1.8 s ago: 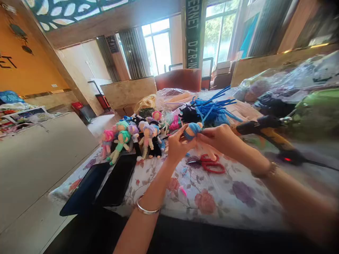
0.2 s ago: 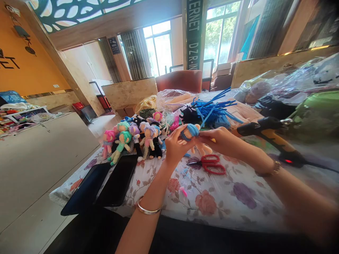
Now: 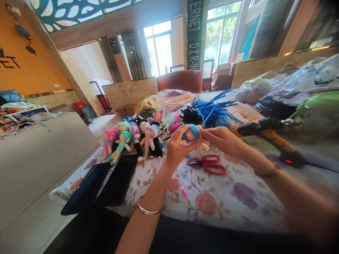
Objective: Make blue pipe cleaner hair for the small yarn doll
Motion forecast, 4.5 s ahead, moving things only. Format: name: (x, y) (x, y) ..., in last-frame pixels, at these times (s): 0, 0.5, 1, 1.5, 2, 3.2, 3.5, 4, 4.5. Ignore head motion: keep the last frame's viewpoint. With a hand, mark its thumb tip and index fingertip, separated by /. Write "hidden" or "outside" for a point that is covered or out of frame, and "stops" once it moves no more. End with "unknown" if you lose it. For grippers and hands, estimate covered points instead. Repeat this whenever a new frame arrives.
small peach doll with blue hair: (194, 135) (194, 135) (194, 135) (194, 135) (198, 137) (198, 132) (199, 131) (197, 131) (197, 127)
left hand: (196, 140)/(190, 126) (197, 140)/(196, 127) (195, 140)/(194, 126) (196, 140)/(195, 127) (199, 143)/(199, 127) (200, 141)/(194, 122) (201, 142)/(196, 123) (198, 137)/(196, 135) (194, 133)/(193, 132)
right hand: (199, 132)/(205, 146) (199, 132)/(189, 130) (197, 130)/(191, 131) (197, 129)/(189, 128) (200, 133)/(189, 130) (203, 124)/(200, 127) (204, 124)/(200, 126) (204, 121)/(198, 125) (204, 121)/(199, 120)

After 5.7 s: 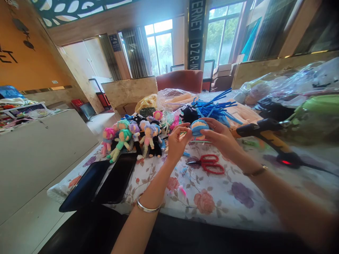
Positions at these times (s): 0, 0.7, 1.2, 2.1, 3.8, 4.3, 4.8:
small peach doll with blue hair: (199, 130) (200, 131) (200, 131) (200, 132) (200, 142) (194, 136) (195, 136)
left hand: (192, 131)/(190, 133) (198, 135)/(198, 130) (197, 134)/(197, 129) (198, 135)/(199, 131) (198, 138)/(197, 128) (193, 134)/(184, 129) (194, 133)/(183, 131)
right hand: (200, 130)/(199, 120) (200, 131)/(199, 124) (199, 134)/(197, 123) (199, 134)/(197, 125) (200, 133)/(198, 137) unknown

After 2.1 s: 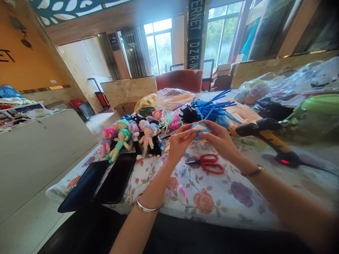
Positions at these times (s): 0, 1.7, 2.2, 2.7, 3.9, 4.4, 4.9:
small peach doll with blue hair: (200, 131) (199, 142) (194, 136) stops
black and orange glue gun: (265, 131) (265, 131) (266, 130) (266, 130) (236, 124) stops
left hand: (198, 135)/(198, 130) (197, 137)/(197, 128) (193, 133)/(184, 129) (194, 132)/(183, 131) (191, 132)/(186, 123) stops
right hand: (199, 133)/(196, 125) (200, 132)/(197, 136) unknown

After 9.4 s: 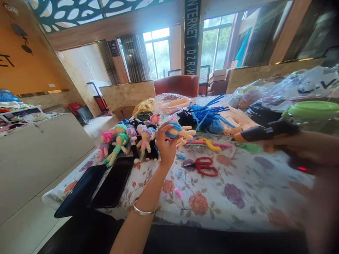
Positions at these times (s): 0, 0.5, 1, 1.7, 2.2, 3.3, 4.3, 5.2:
small peach doll with blue hair: (179, 133) (185, 135) (191, 137) (190, 142) (190, 141) (190, 142) stops
left hand: (183, 135)/(173, 126) (186, 136)/(173, 126) (189, 139)/(181, 128) (192, 141)/(186, 127) (192, 141)/(187, 129) (191, 140)/(189, 130) (188, 137)/(186, 135) (186, 135)/(183, 139)

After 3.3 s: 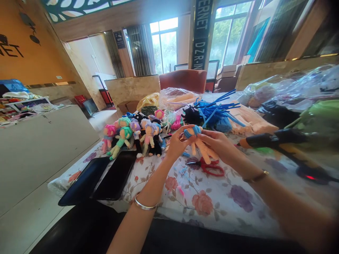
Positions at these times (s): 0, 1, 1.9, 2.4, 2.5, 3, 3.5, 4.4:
small peach doll with blue hair: (197, 139) (198, 139) (197, 142) (209, 151) (209, 152) (210, 153) (207, 149) (183, 129)
left hand: (198, 136)/(196, 126) (195, 133)/(192, 131) (193, 131)/(189, 135) (201, 145)/(203, 138) (203, 147)/(205, 141) (205, 148)/(206, 143) (201, 144)/(201, 139) (178, 130)/(174, 131)
right hand: (196, 135)/(191, 133) (196, 137)/(191, 132) (196, 140)/(191, 134) (209, 149)/(200, 147) (210, 150)/(203, 150) (210, 152)/(199, 148) (207, 138)/(204, 132) (216, 168)/(215, 168)

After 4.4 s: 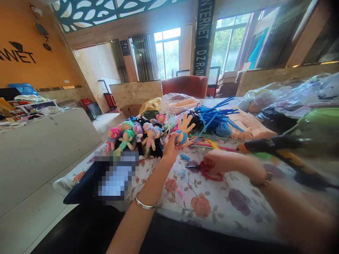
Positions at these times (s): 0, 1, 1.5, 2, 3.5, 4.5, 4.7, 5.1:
red-handled scissors: (204, 169) (194, 144) (194, 144) (194, 145) (192, 148) (193, 146) (194, 145) (208, 142)
left hand: (179, 134)/(175, 135) (186, 135)/(180, 132) unknown
right hand: (215, 172)/(214, 171) (193, 147)/(198, 146) (192, 148)/(200, 148) (193, 148)/(200, 147) (192, 150)/(197, 149) (191, 148)/(197, 149) (193, 145)/(199, 147) (206, 143)/(213, 144)

